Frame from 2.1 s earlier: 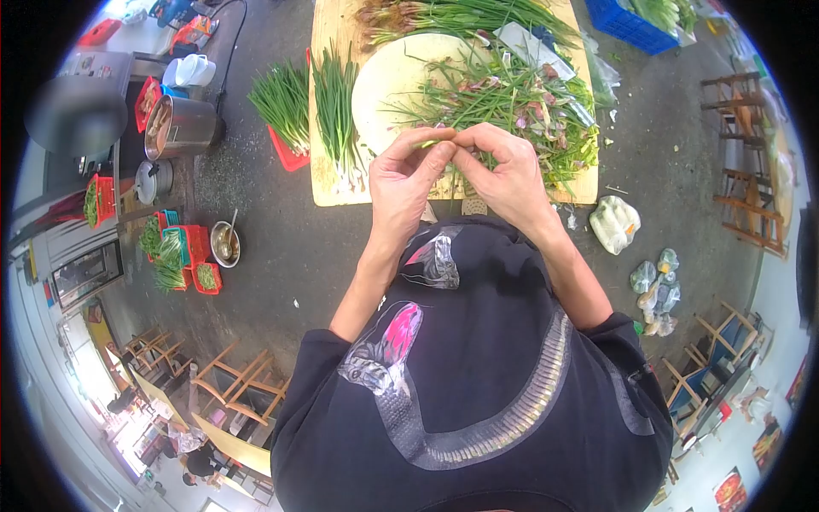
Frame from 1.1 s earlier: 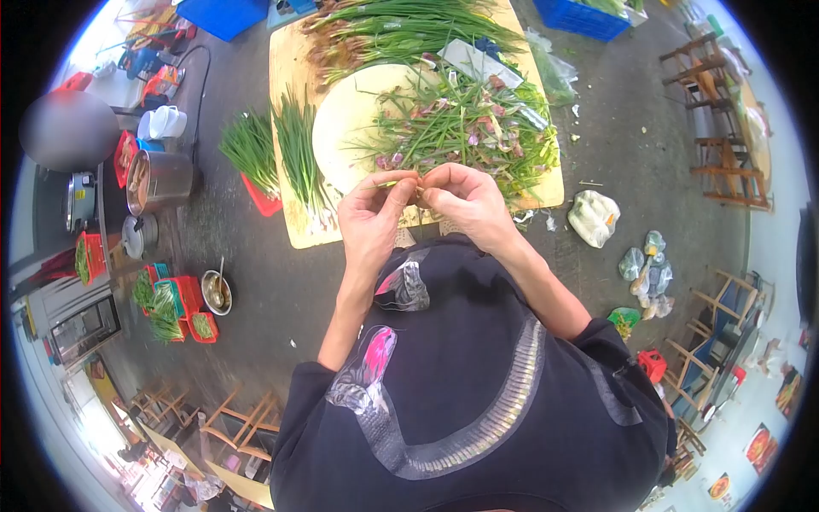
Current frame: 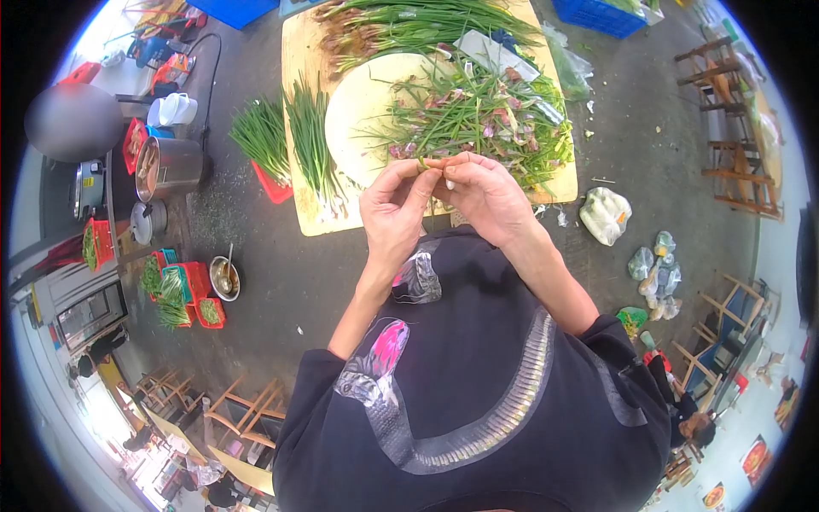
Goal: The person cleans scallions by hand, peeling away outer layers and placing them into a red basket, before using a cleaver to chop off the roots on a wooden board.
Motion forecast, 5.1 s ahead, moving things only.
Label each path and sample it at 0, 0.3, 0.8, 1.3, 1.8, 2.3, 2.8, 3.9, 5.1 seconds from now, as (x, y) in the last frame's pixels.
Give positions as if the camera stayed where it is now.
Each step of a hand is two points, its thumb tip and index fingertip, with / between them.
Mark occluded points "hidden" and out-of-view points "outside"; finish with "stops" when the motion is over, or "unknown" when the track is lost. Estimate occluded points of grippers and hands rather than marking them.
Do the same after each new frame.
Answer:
single scallion: (433, 166) (431, 174) (420, 174) (406, 169) (411, 169) (413, 178) (390, 191) (438, 188) (442, 187)
left hand: (433, 177)/(433, 165) (423, 177)/(435, 167) (417, 179)/(427, 166) (397, 173)/(410, 161) (414, 177)/(423, 163) (415, 185)/(424, 170) (392, 199)/(396, 184) (431, 194)/(424, 190) (441, 194)/(441, 187)
right hand: (455, 167)/(450, 167) (457, 173)/(447, 171) (458, 167)/(447, 164) (485, 154)/(472, 158) (435, 179)/(439, 170) (439, 169)/(427, 172) (407, 205)/(406, 195) (455, 195)/(454, 192) (456, 195)/(458, 185)

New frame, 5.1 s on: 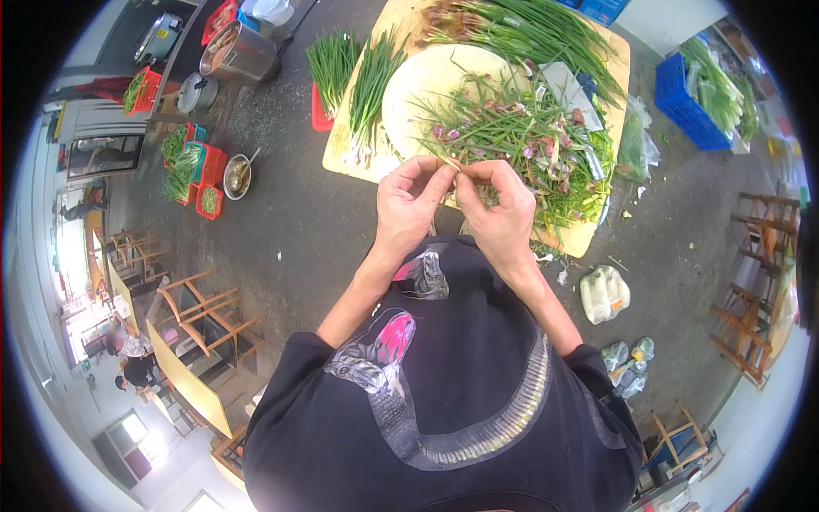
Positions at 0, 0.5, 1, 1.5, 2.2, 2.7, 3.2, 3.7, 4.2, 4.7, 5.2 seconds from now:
single scallion: (453, 165) (451, 160) (453, 156) (456, 149) (448, 163) (429, 154) hidden hidden hidden hidden hidden
bunch of peeled scallions: (370, 96) (370, 96) (370, 96) (370, 96) (370, 96) (370, 96) (370, 96) (370, 96) (374, 91) (377, 93) (336, 86)
left hand: (449, 171)/(453, 166) (448, 164)/(451, 163) (449, 161)/(446, 159) (445, 166)/(443, 164) (411, 158)/(416, 173) (427, 174)/(435, 164) (344, 108)/(344, 104) (324, 103)/(328, 99) (374, 114)/(339, 101) (367, 124)/(348, 104) (331, 109)/(330, 98)
right hand: (461, 178)/(468, 170) (460, 174)/(466, 169) (458, 169)/(461, 165) (459, 156)/(453, 151) (465, 156)/(451, 148) (426, 155)/(424, 147) (418, 188)/(434, 181) (457, 287)/(461, 292) (450, 302)/(453, 306) stops

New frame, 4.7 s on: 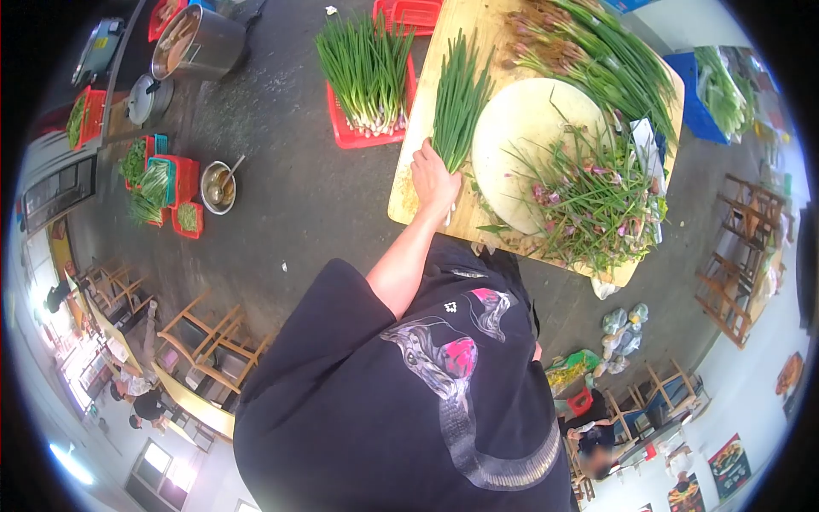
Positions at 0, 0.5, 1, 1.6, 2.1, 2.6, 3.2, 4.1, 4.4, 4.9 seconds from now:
bunch of peeled scallions: (456, 125) (394, 108) (342, 73) (342, 74) hidden hidden hidden hidden hidden hidden
steel cleaver: (649, 156) (649, 156) (649, 156) (649, 156) (649, 156) (649, 156) (647, 163) (686, 212) (697, 216) (676, 249)
pile of scallion trimmings: (595, 202) (595, 202) (595, 202) (595, 202) (595, 202) (595, 202) (595, 202) (603, 202) (608, 198) (612, 194)
left hand: (454, 174)/(424, 143) (404, 151)/(392, 128) (359, 97)/(341, 88) (358, 127)/(340, 122) (361, 192)/(358, 188) (471, 168)/(455, 141) (530, 173)/(513, 146) (629, 230)/(625, 192) (634, 227)/(631, 190) (637, 225)/(634, 189)
right hand: (523, 337)/(522, 336) (522, 338)/(521, 337) (515, 355)/(514, 354) (519, 354)/(520, 354) (525, 346)/(525, 347) (541, 338)/(538, 337) (667, 247)/(670, 242) (704, 279)/(719, 255) (696, 284)/(709, 272) (668, 301)/(675, 293)

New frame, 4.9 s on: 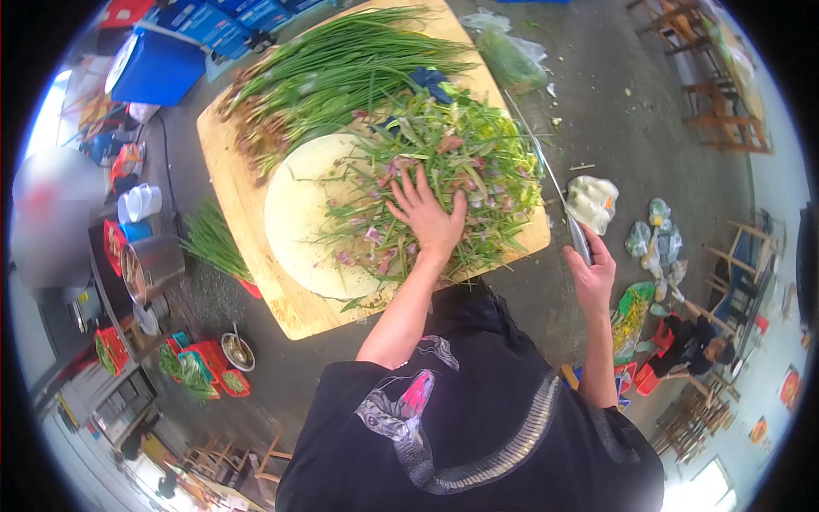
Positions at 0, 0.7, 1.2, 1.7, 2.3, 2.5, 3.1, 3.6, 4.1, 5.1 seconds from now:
steel cleaver: (544, 164) (511, 194) (422, 163) (412, 166) (432, 163) (437, 161) (373, 212) (375, 221) (406, 165) (409, 146)
pile of scallion trimmings: (429, 182) (429, 195) (424, 205) (426, 199) (423, 212) (428, 199) (435, 184) (450, 181) (468, 173) (477, 162)
left hand: (461, 193)/(417, 167) (434, 254)/(398, 226) (434, 265)/(393, 244) (440, 223)/(400, 217) (405, 270)/(370, 261) (426, 260)/(390, 237) (348, 289)/(344, 275) (318, 306)/(314, 298) (326, 301)/(321, 292) (447, 249)/(440, 220)
right hand: (567, 245)/(577, 222) (526, 297)/(547, 272) (490, 235)/(485, 208) (477, 234)/(486, 211) (478, 235)/(488, 211) (478, 234)/(488, 214) (407, 292)/(404, 280) (419, 273)/(412, 268) (429, 233)/(422, 230) (438, 205)/(433, 208)

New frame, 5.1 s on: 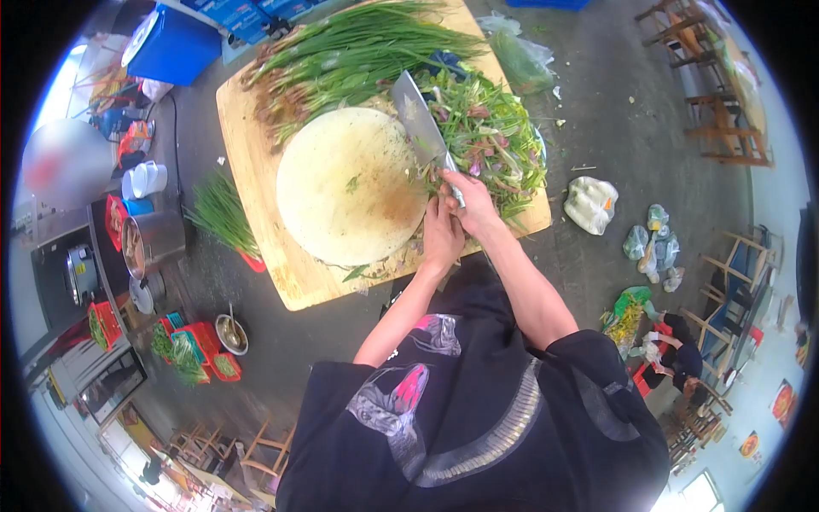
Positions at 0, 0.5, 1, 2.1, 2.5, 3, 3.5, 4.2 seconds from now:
steel cleaver: (421, 124) (426, 123) (442, 131) (473, 140) (474, 133) (491, 169) (488, 177) (394, 183)
pile of scallion trimmings: (484, 143) (490, 140) (481, 146) (478, 161) (478, 154) stops
banded bunch of unpeeled scallions: hidden hidden hidden hidden hidden hidden (330, 33) (300, 34)
left hand: (453, 218)/(447, 190) (454, 215)/(449, 185) (438, 220)/(426, 198) (404, 271)/(399, 261) (380, 320)/(377, 313) (376, 337)/(375, 333) (297, 211)/(300, 205) (256, 77)/(250, 65)
right hand: (447, 172)/(441, 176) (443, 171)/(442, 177) (472, 207)/(472, 191) (495, 206)/(506, 195) (510, 183)/(492, 192) (533, 222)/(518, 230) (516, 254)/(509, 245) (409, 249)/(419, 249)

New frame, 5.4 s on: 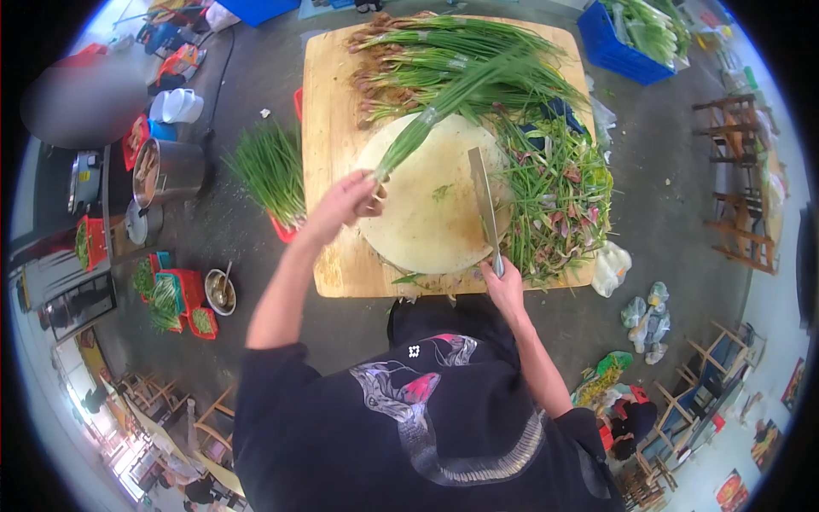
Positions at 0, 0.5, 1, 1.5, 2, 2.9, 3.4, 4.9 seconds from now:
steel cleaver: (484, 201) (488, 201) (479, 213) (502, 209) (507, 206) (451, 203) (446, 200) (446, 165)
banded bunch of unpeeled scallions: (429, 118) (390, 192) (419, 178) (422, 174) (424, 179) stops
left hand: (373, 181)/(382, 183) (433, 238)/(435, 234) (433, 240)/(420, 229) (433, 241)/(428, 227) (429, 244)/(423, 231) (430, 245)/(421, 235) (429, 243)/(422, 234) (421, 193)/(413, 183)
right hand: (485, 263)/(488, 267) (485, 267)/(494, 253) (477, 270)/(489, 255) (487, 263)/(494, 252) (491, 252)/(491, 256) (445, 251)/(441, 247) (441, 244)/(437, 246) (442, 191)/(438, 196)

